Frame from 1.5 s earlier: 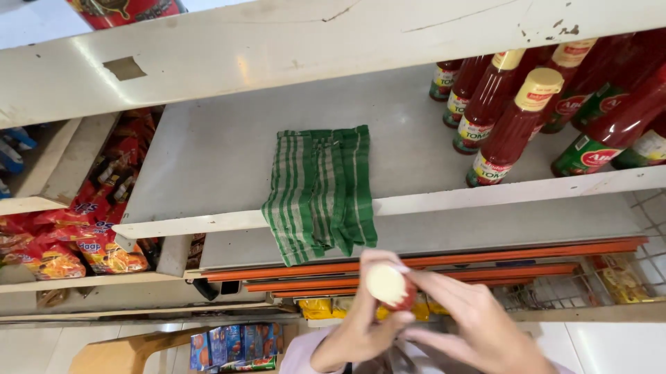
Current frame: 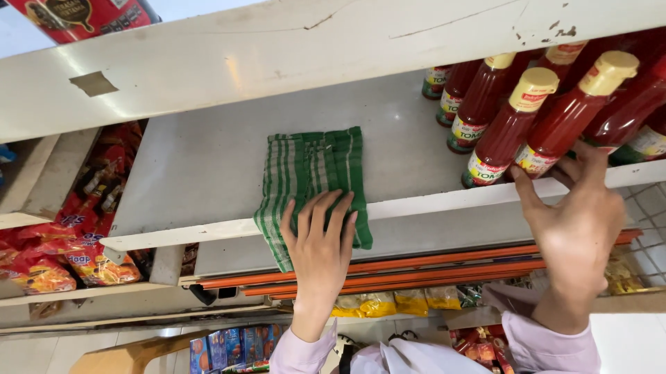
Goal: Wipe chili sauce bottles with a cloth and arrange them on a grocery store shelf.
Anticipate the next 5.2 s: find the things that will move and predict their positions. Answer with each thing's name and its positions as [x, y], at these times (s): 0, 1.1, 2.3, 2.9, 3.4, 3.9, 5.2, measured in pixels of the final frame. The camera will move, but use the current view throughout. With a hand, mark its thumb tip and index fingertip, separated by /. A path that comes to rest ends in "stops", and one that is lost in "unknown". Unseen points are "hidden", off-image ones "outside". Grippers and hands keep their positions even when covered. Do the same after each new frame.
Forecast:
dark red sauce bottle with white, yellow and green label: [650, 137] [650, 137] [650, 137] outside outside stops
right hand: [514, 172]/[572, 140] [524, 166]/[564, 131] outside [636, 173]/[665, 168] [632, 173]/[664, 166] outside unknown

